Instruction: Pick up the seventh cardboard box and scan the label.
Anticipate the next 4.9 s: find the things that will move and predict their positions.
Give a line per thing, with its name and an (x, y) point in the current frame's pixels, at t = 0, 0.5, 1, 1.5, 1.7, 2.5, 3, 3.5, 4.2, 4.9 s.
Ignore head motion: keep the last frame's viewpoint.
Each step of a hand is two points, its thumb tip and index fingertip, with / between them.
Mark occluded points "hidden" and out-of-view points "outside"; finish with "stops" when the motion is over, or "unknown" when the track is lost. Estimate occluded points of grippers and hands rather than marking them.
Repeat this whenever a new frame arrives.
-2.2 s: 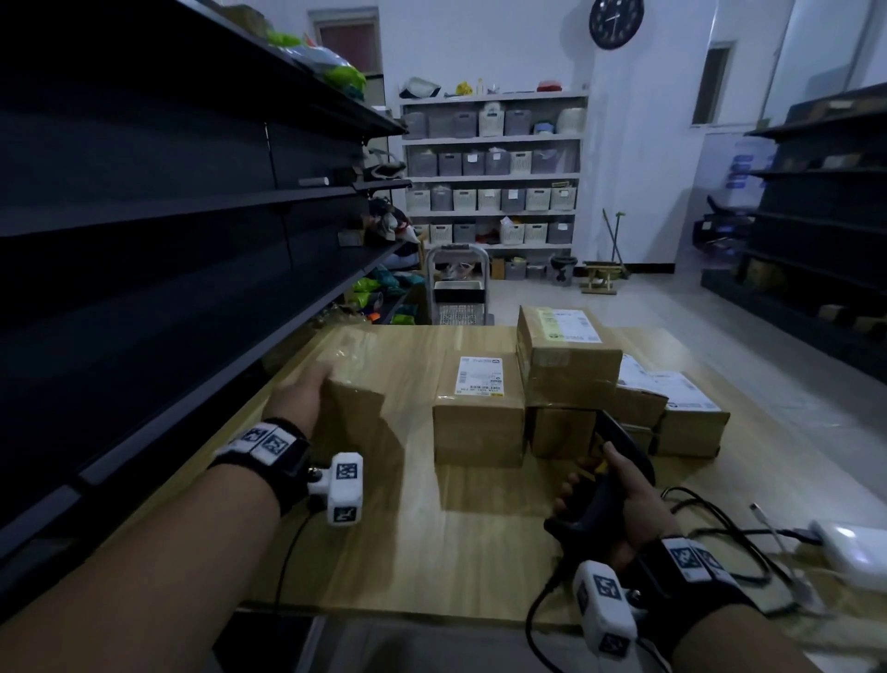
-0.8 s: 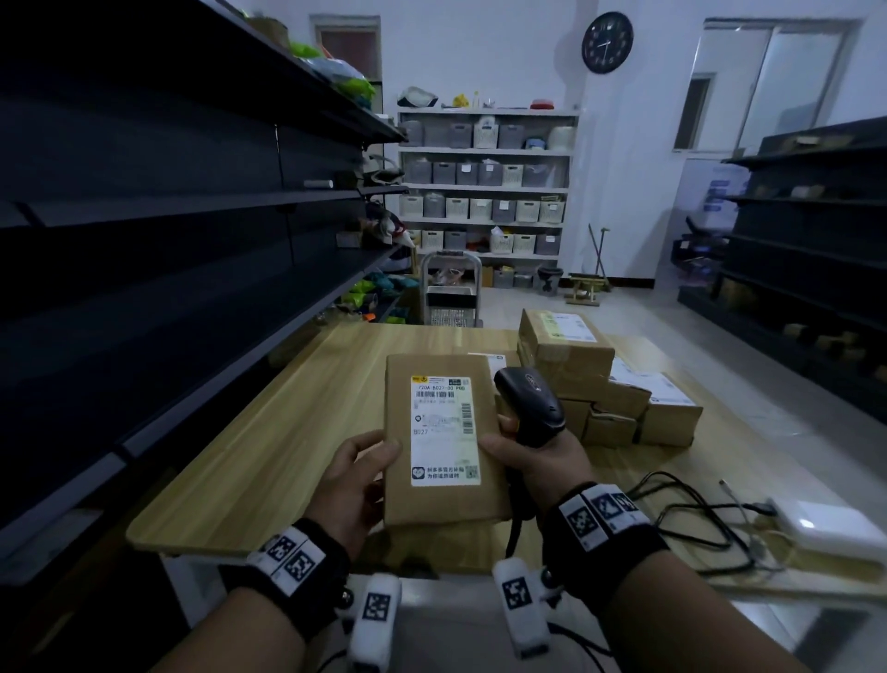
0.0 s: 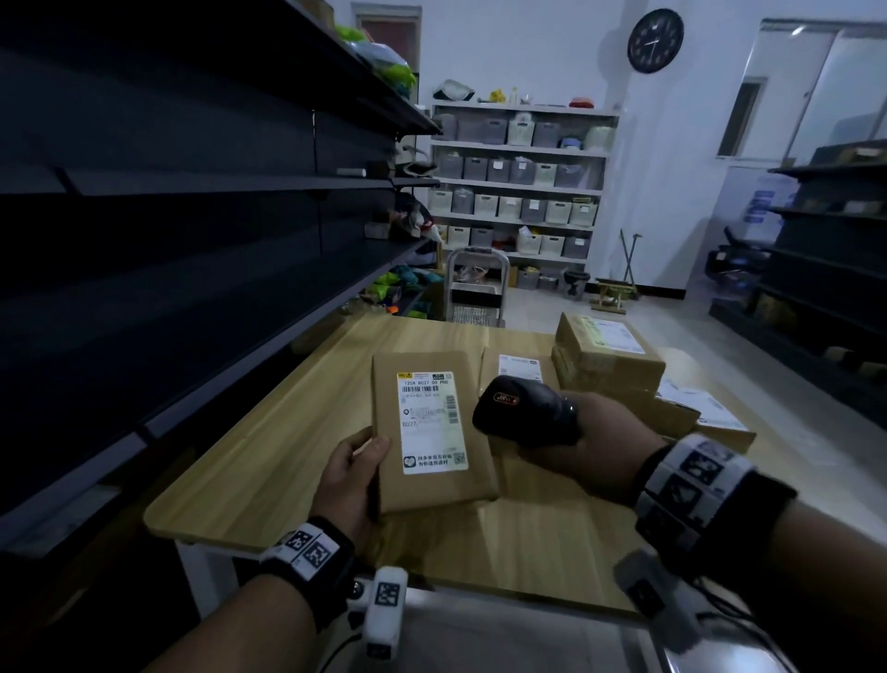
large cardboard box with white label: (432, 432) (433, 432) (434, 430) (435, 432) (436, 432) (427, 427) (428, 428) (427, 430) (422, 433) (515, 339)
black barcode scanner: (529, 413) (518, 421) (537, 411) (537, 392) (537, 392) (550, 413) (553, 415) (589, 442) (642, 501) (636, 497)
left hand: (380, 440)/(377, 435) (383, 436)/(382, 433) (385, 437)/(383, 434) (384, 434)/(383, 437) (384, 432)/(384, 437) (384, 434)/(368, 429) (387, 435)/(368, 430) (388, 434)/(369, 432) (378, 421)/(400, 432) (492, 293)/(484, 330)
right hand: (518, 449)/(523, 433) (524, 457)/(525, 437) (543, 451)/(539, 423) (538, 436)/(538, 413) (535, 434)/(536, 414) (519, 429)/(530, 440) (519, 428)/(531, 439) (549, 437)/(560, 453) (628, 458)/(627, 487) (624, 457)/(617, 485)

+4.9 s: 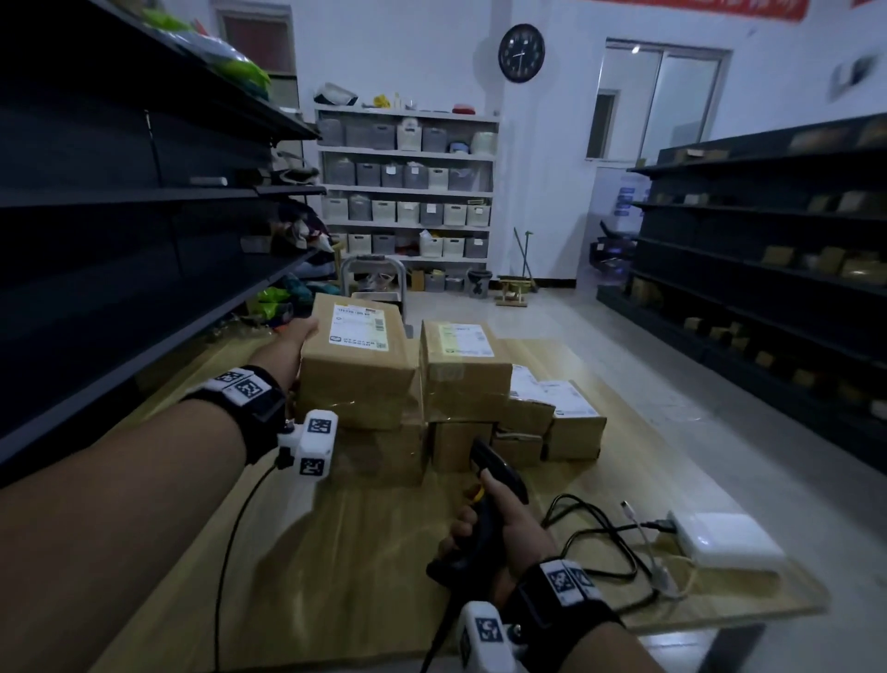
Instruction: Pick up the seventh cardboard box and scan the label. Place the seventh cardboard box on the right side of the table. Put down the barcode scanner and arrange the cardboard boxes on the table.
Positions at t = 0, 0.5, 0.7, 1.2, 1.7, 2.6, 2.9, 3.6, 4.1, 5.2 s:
large cardboard box with white label: (358, 358) (371, 371) (371, 371) (371, 371) (371, 371) (371, 371) (371, 371) (371, 371) (371, 371) (233, 369)
black barcode scanner: (485, 513) (487, 513) (485, 517) (534, 498) (691, 437) (645, 479) (644, 480) (644, 489) stops
left hand: (322, 311)/(326, 352) (284, 336)/(316, 386) (282, 414)/(309, 450) (434, 503)/(434, 511) (576, 516)/(576, 518) (551, 514)/(551, 520) (551, 509)/(547, 518) (518, 491)/(514, 496) (306, 358)/(296, 363) (129, 347)/(180, 370)
right hand: (474, 470)/(469, 502) (474, 471)/(467, 499) (476, 470)/(469, 499) (538, 457)/(522, 490) (686, 402)/(669, 425) (636, 456)/(674, 480) (639, 461)/(681, 487) (682, 415)/(694, 447) (484, 367)/(484, 379) (274, 339)/(272, 377)

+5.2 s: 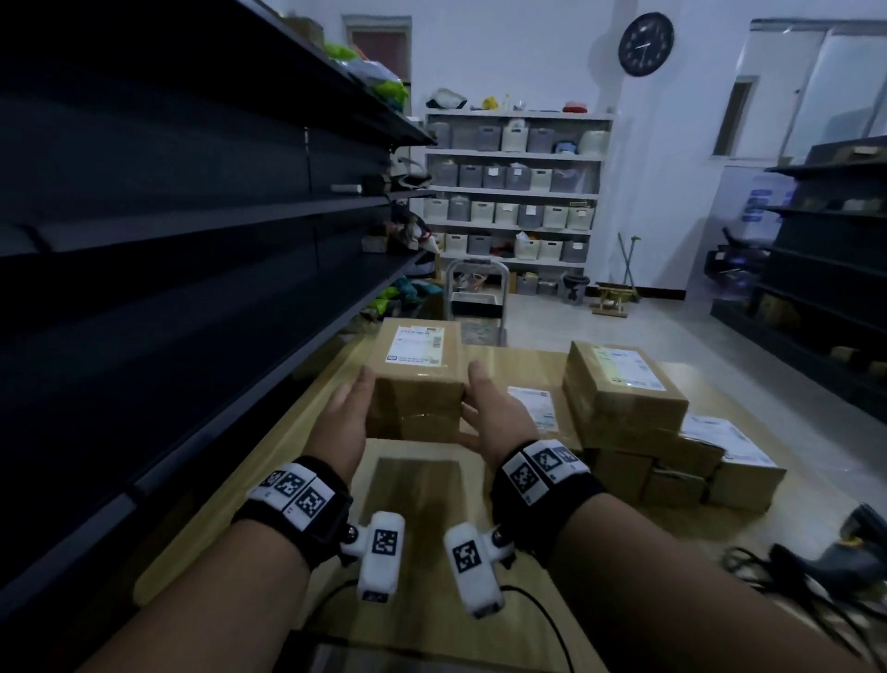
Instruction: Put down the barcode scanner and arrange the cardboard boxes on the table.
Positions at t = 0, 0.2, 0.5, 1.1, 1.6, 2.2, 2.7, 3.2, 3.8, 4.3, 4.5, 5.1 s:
large cardboard box with white label: (417, 377) (370, 408) (340, 413) (333, 416) stops
taped cardboard box with white label: (536, 412) (536, 412) (536, 412) (536, 412) (536, 412) (536, 412) (534, 438) (449, 437) (441, 435) (406, 423) (405, 423) (413, 422)
right hand: (465, 357)/(448, 388) (414, 388)/(400, 422) (383, 394)/(370, 424) (384, 396)/(366, 424) (561, 420)/(530, 436) (640, 485)/(598, 487) (621, 455)/(570, 464) (521, 441)/(480, 460) (444, 447)/(468, 414) (410, 437)/(431, 406) (411, 433)/(432, 402) (484, 399)/(486, 393)

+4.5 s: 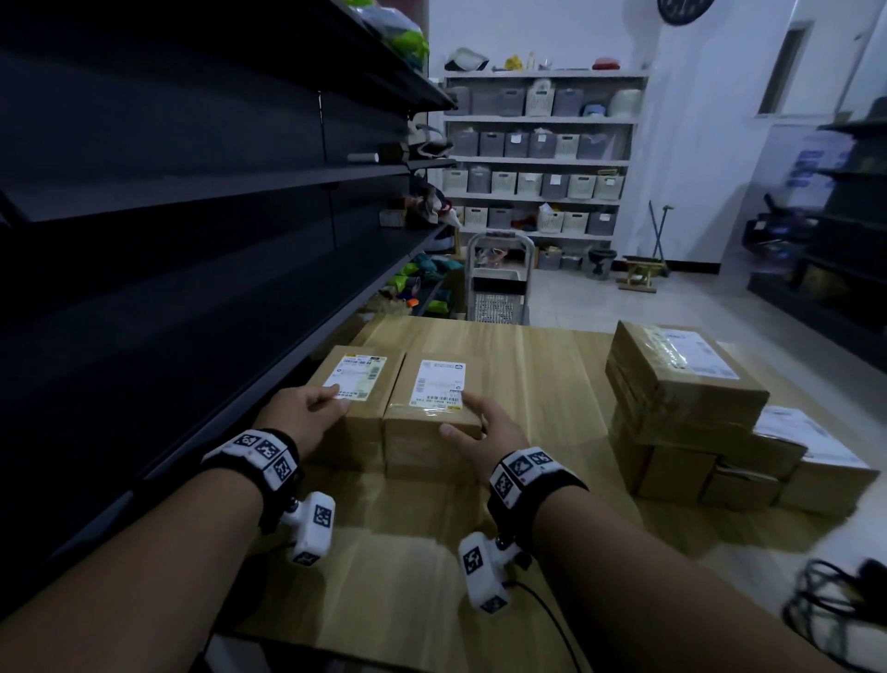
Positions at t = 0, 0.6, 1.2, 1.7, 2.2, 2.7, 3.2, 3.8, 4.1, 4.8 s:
cardboard box with yellowish label: (685, 383) (685, 383) (685, 383) (649, 382) (565, 435) (558, 435) (530, 423) (537, 417) stops
small flat cardboard box: (771, 444) (771, 444) (771, 444) (771, 444) (771, 444) (771, 444) (771, 444) (771, 444) (771, 444) (765, 423)
left hand: (347, 399)/(341, 387) (378, 366)/(368, 369) (648, 376)/(605, 358) (641, 406)/(600, 387) (556, 459)/(530, 450) (465, 416)/(464, 391) (466, 464)/(457, 397) (481, 425)/(458, 374) (614, 432)/(587, 395) (773, 407)/(751, 433)
right hand: (440, 426)/(462, 389) (527, 390)/(527, 382) (762, 387)/(766, 395) (717, 387)/(705, 383) (601, 454)/(596, 449) (564, 463)/(580, 418) (528, 444)/(545, 407) (615, 437)/(615, 426) (723, 433)/(718, 439) (799, 421)/(789, 427)

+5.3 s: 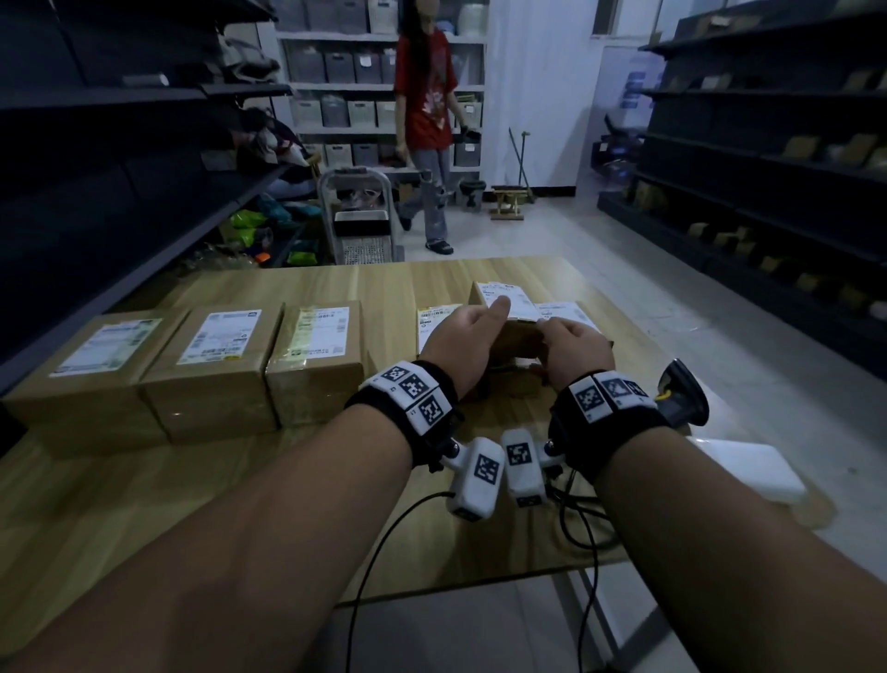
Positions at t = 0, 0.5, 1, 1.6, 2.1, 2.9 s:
small flat cardboard box: (507, 315) (402, 301) (196, 315) (45, 339) stops
left hand: (501, 296)/(502, 343) (377, 288)/(375, 293) (143, 329)/(157, 313) outside/(18, 342) outside (285, 319)/(292, 322)
right hand: (539, 321)/(535, 324) (434, 299)/(429, 306) (210, 318)/(205, 317) (57, 281)/(84, 342) (108, 289)/(100, 341) (412, 279)/(381, 312)

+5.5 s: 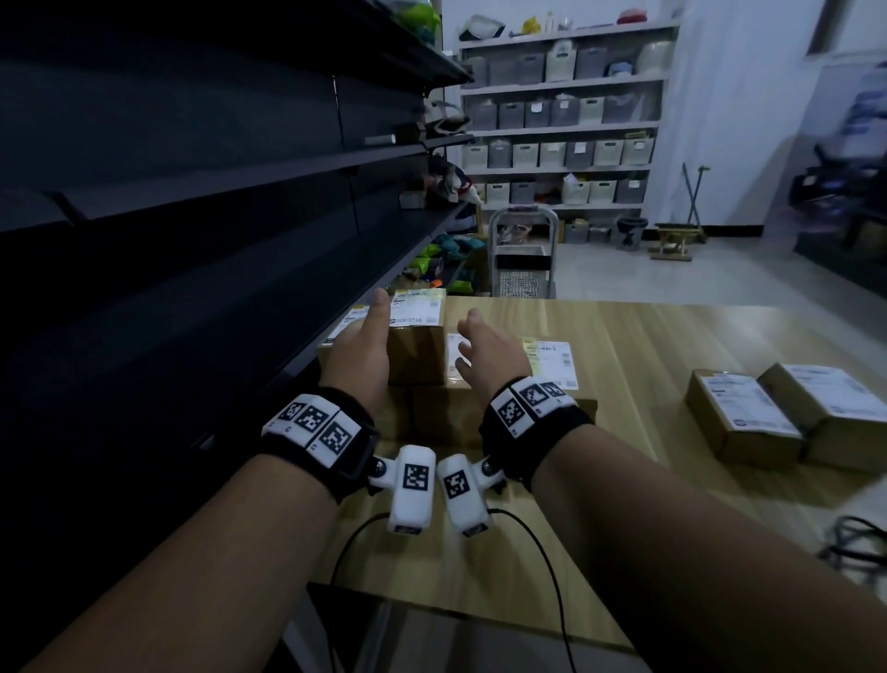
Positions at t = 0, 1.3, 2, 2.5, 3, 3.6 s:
small cardboard box with white label: (743, 416) (743, 416) (745, 411) (615, 350) (495, 350) (483, 347)
left hand: (376, 276)/(399, 322) (727, 373)/(690, 404) (725, 367)/(706, 400) (579, 323)/(585, 346) (462, 334)/(472, 353) (431, 347)/(445, 376)
right hand: (468, 309)/(448, 344) (859, 390)/(812, 416) (856, 372)/(788, 415) (680, 331)/(648, 363) (552, 319)/(517, 348) (544, 322)/(516, 357)

